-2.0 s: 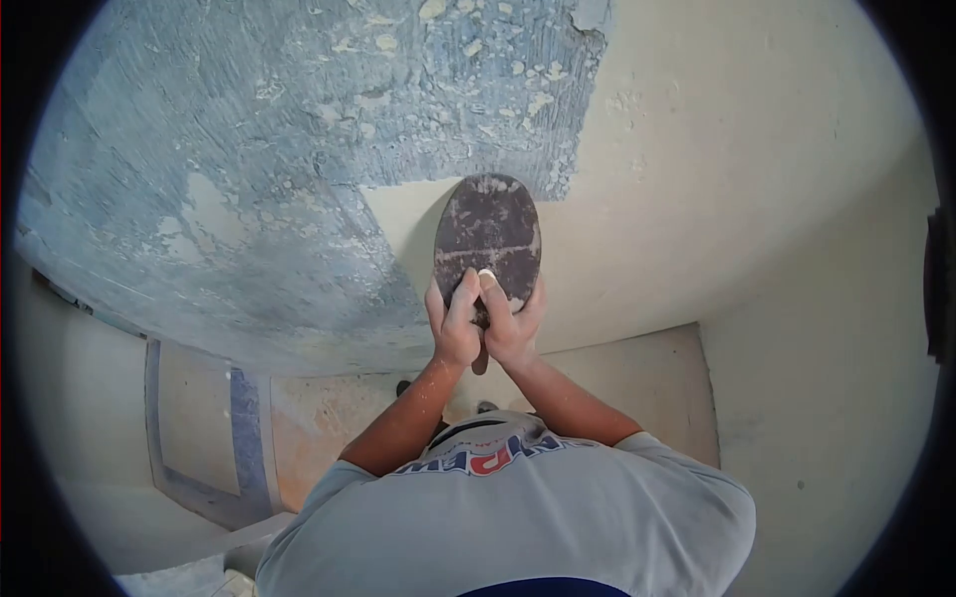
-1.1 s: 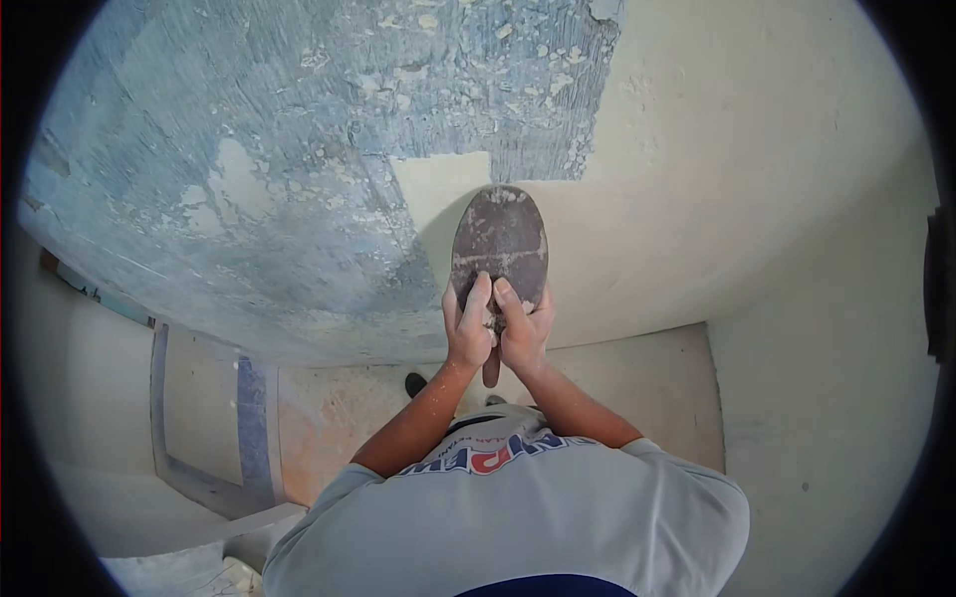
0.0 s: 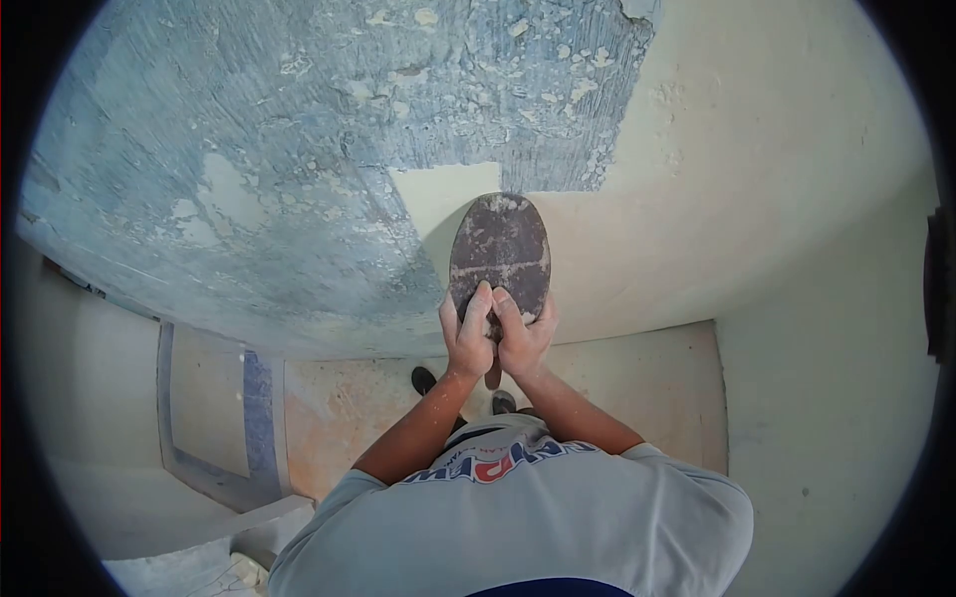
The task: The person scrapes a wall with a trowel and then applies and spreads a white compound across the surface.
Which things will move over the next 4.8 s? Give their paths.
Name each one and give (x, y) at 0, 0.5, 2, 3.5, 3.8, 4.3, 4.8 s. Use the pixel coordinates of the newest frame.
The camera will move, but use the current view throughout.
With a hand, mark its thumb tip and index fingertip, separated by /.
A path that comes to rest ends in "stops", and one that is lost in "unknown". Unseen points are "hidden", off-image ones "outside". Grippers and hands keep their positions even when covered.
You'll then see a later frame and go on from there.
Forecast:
dark oval metal trowel: (500, 266) (501, 258) (506, 261) (497, 256) (497, 244) (495, 253) (497, 264)
left hand: (479, 292)/(483, 275) (478, 282)/(482, 269) (483, 270)/(485, 251) (472, 282)/(476, 263) (470, 272)/(478, 257) (473, 272)/(474, 252) (475, 278)/(480, 268)
right hand: (503, 296)/(507, 281) (505, 290)/(507, 276) (510, 279)/(512, 269) (497, 284)/(502, 270) (500, 279)/(504, 265) (500, 277)/(502, 265) (497, 286)/(505, 272)

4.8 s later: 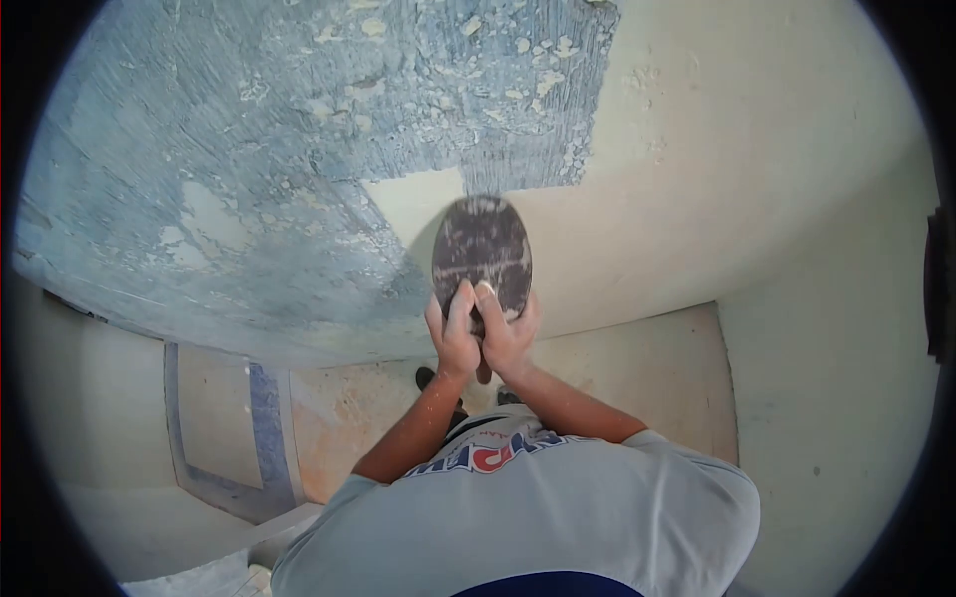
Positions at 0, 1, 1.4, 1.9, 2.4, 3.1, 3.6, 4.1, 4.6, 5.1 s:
dark oval metal trowel: (481, 267) (513, 250) (491, 274) (475, 273) (474, 267) (471, 256) (469, 242) (473, 265) (478, 266) (515, 249)
left hand: (459, 283)/(465, 271) (493, 272)/(495, 255) (471, 298)/(478, 283) (456, 295)/(460, 282) (453, 291)/(457, 277) (450, 282)/(452, 266) (445, 278)/(454, 263) (450, 284)/(456, 272) (456, 283)/(461, 275) (490, 284)/(486, 260)
right hand: (482, 289)/(490, 274) (516, 277)/(523, 261) (496, 304)/(500, 289) (479, 301)/(480, 289) (477, 292)/(480, 279) (472, 289)/(477, 278) (471, 275)/(476, 262) (478, 287)/(480, 273) (481, 285)/(487, 273) (511, 281)/(519, 251)

